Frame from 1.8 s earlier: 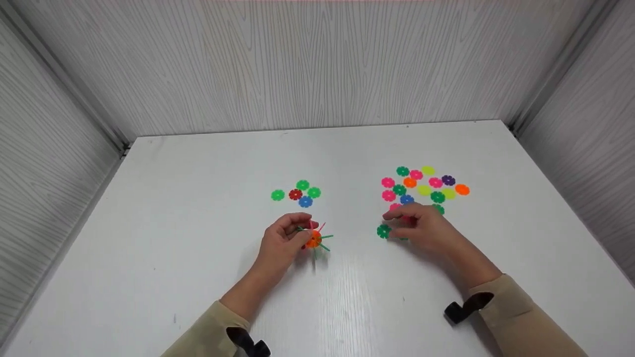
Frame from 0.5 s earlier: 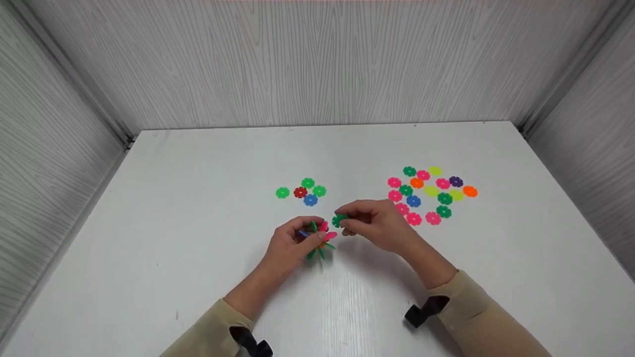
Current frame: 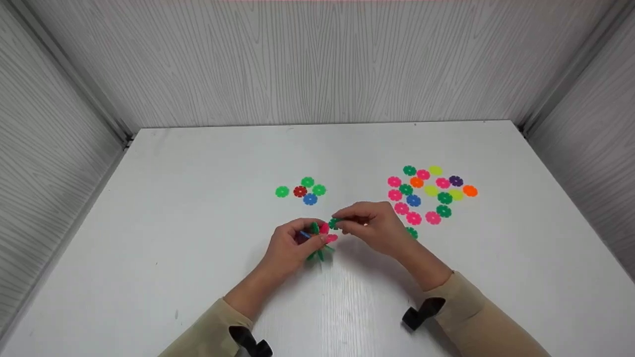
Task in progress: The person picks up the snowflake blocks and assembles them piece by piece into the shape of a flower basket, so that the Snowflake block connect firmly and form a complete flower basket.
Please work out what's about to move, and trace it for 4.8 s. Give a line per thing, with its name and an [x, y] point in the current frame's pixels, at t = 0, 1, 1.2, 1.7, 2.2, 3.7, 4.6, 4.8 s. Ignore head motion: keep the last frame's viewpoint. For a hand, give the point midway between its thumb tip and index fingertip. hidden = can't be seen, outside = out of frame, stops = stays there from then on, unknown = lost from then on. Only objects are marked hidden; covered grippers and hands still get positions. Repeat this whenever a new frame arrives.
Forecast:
snowflake block assembly with orange center: [317, 242] [319, 245] [318, 243] [308, 236] [308, 235] [313, 237] [307, 239] [295, 231]
dark green snowflake block: [334, 223] [331, 227] [328, 222] [313, 213] [308, 212] [313, 215] [299, 220] [282, 212]
light green snowflake block: [319, 189] [319, 189] [319, 189] [319, 189] [325, 195] [323, 216] [314, 218] [297, 209]
left hand: [323, 226] [325, 228] [320, 221] [308, 216] [306, 214] [311, 219] [309, 219] [295, 212]
right hand: [330, 218] [329, 221] [330, 208] [316, 181] [316, 193] [316, 212] [318, 186] [310, 187]

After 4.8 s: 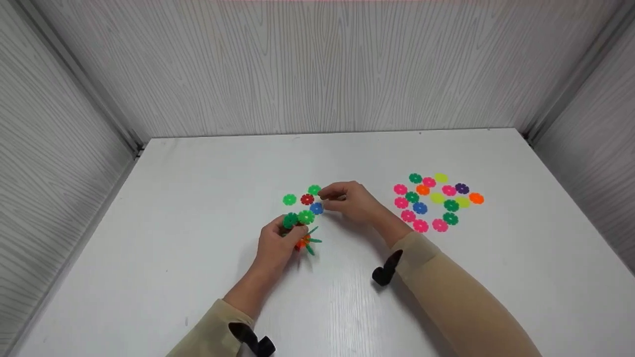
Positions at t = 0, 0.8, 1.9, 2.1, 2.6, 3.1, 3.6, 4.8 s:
snowflake block assembly with orange center: [303, 239] [304, 233] [312, 241] [313, 242] [314, 244] [316, 242] stops
dark green snowflake block: [290, 220] [286, 221] [296, 230] [297, 230] [298, 234] stops
blue snowflake block: [316, 208] [330, 214] [327, 218] [324, 221] [323, 224] [322, 221] stops
dark green snowflake block: [418, 241] [418, 241] [418, 241] [418, 241] [418, 241] [418, 241] [418, 241] [391, 227]
left hand: [303, 219] [301, 214] [314, 222] [314, 222] [316, 224] stops
right hand: [317, 195] [322, 211] [322, 213] [322, 216] [321, 216] [349, 202] [413, 221] [382, 224]

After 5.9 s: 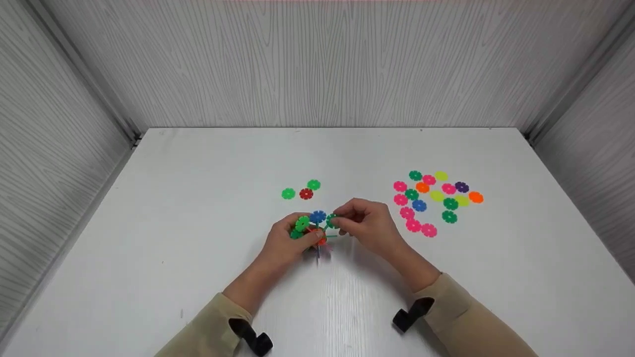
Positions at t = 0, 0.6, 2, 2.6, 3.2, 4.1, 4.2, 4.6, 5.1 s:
snowflake block assembly with orange center: [316, 237] [322, 237] [300, 229] [302, 228] [313, 233] [312, 236] stops
dark green snowflake block: [296, 233] hidden [286, 244] [288, 244] [293, 248] [300, 256] stops
light green snowflake block: [302, 223] [308, 224] [278, 222] [280, 223] [301, 252] hidden hidden hidden hidden
blue snowflake block: [317, 216] [322, 217] [289, 212] [290, 212] [294, 222] [294, 224] stops
dark green snowflake block: [332, 220] [336, 220] [305, 207] [305, 207] [308, 213] [309, 214] [310, 215] [312, 218] [314, 220]
light green snowflake block: [314, 184] [314, 184] [314, 184] [325, 193] [344, 202] [330, 213] [328, 215] [327, 222] [327, 222]
left hand: [316, 220] [318, 221] [296, 211] [298, 210] [307, 216] [310, 219] stops
right hand: [328, 214] [331, 211] [310, 174] [316, 191] [333, 202] [325, 206] [324, 207] [323, 214] [324, 216]

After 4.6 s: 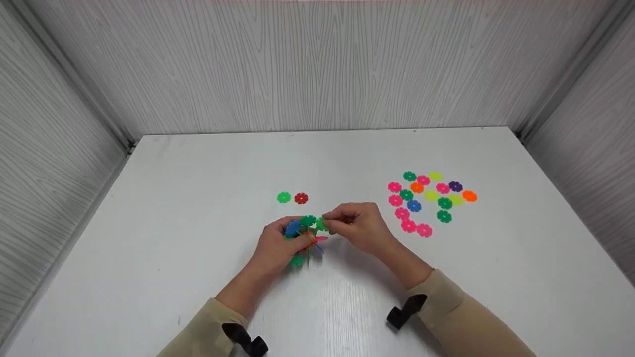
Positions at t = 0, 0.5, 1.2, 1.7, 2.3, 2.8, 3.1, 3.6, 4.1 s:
dark green snowflake block: [297, 261] [297, 262] [297, 262] [304, 261] [316, 269] [317, 261] [317, 260] [318, 260] [323, 259]
light green snowflake block: hidden hidden hidden [296, 253] [302, 262] [301, 256] [301, 256] [302, 256] [308, 259]
blue snowflake block: [292, 229] [293, 229] [295, 229] [297, 226] [296, 236] hidden hidden hidden [298, 250]
light green snowflake block: [321, 224] [322, 225] [322, 226] [323, 224] [323, 226] [316, 219] [316, 219] [315, 218] [310, 219]
pink snowflake block: [425, 230] [425, 230] [425, 230] [425, 230] [425, 230] [425, 230] [425, 230] [427, 230] [387, 227]
right hand: [318, 217] [319, 219] [319, 220] [319, 216] [326, 211] [407, 204] [415, 218] [414, 223] [377, 214]

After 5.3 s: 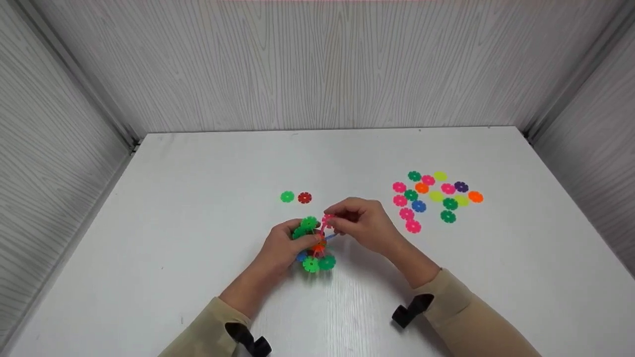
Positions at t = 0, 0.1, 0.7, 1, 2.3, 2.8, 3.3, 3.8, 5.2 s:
dark green snowflake block: [327, 263] [327, 263] [326, 267] [326, 259] [325, 255] [326, 253] [331, 251] [329, 253] [344, 258]
light green snowflake block: [312, 265] [311, 265] [309, 268] [310, 262] [309, 259] [311, 258] [315, 260] [315, 261] [335, 273]
blue snowflake block: [302, 257] [302, 257] [301, 259] [299, 255] [298, 253] [299, 252] [301, 255] [300, 257] [318, 275]
dark green snowflake block: [300, 232] [300, 232] [300, 235] [295, 231] [294, 229] [293, 229] [292, 233] hidden [306, 264]
light green snowflake block: [309, 224] [309, 224] [311, 227] [305, 222] [301, 220] [300, 220] [297, 224] [297, 226] [302, 243]
pink snowflake block: [328, 220] [327, 221] [323, 227] [322, 220] [318, 217] [318, 216] [313, 217] [312, 218] [314, 233]
pink snowflake block: [413, 226] [413, 226] [413, 226] [413, 226] [407, 228] [405, 225] [348, 218] [332, 219] [328, 231]
right hand: [322, 214] [321, 215] [320, 220] [332, 205] [400, 221] [396, 222] [345, 210] [329, 212] [326, 219]

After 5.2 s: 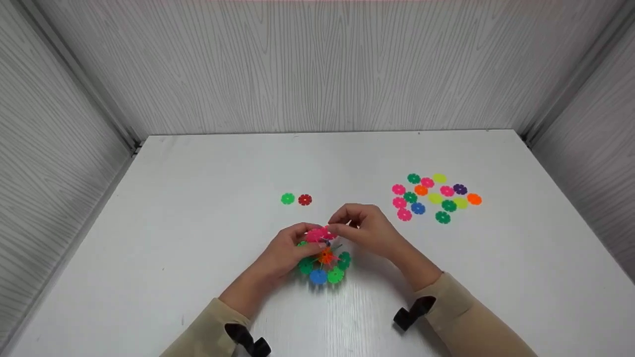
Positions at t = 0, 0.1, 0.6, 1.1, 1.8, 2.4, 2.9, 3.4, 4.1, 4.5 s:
snowflake block assembly with orange center: [324, 256] [324, 254] [317, 244] [317, 242] [317, 243] [325, 247] [327, 249] [327, 250] stops
dark green snowflake block: [344, 260] [343, 258] [337, 242] [335, 240] [336, 241] [343, 241] [343, 240] [343, 243] stops
light green snowflake block: [335, 275] [335, 272] [332, 258] [331, 255] [332, 256] [341, 258] [344, 257] [344, 258] [343, 262] [342, 264]
blue snowflake block: [319, 277] [318, 274] [315, 264] [316, 262] [316, 263] [327, 267] [331, 268] [331, 269] stops
pink snowflake block: [315, 235] [312, 234] [303, 226] [301, 225] [301, 226] [307, 234] [305, 237] stops
pink snowflake block: [328, 233] [327, 231] [317, 220] [315, 218] [315, 220] [318, 225] [316, 227] stops
pink snowflake block: [404, 214] [404, 214] [404, 214] [403, 214] [403, 216] [355, 218] [336, 225] [335, 227] [334, 232] [334, 233]
left hand: [321, 233] [321, 232] [311, 224] [311, 222] [311, 223] [317, 227] [319, 231] stops
right hand: [326, 221] [333, 215] [398, 200] [398, 209] [393, 211] [350, 210] [332, 218] [329, 222] stops

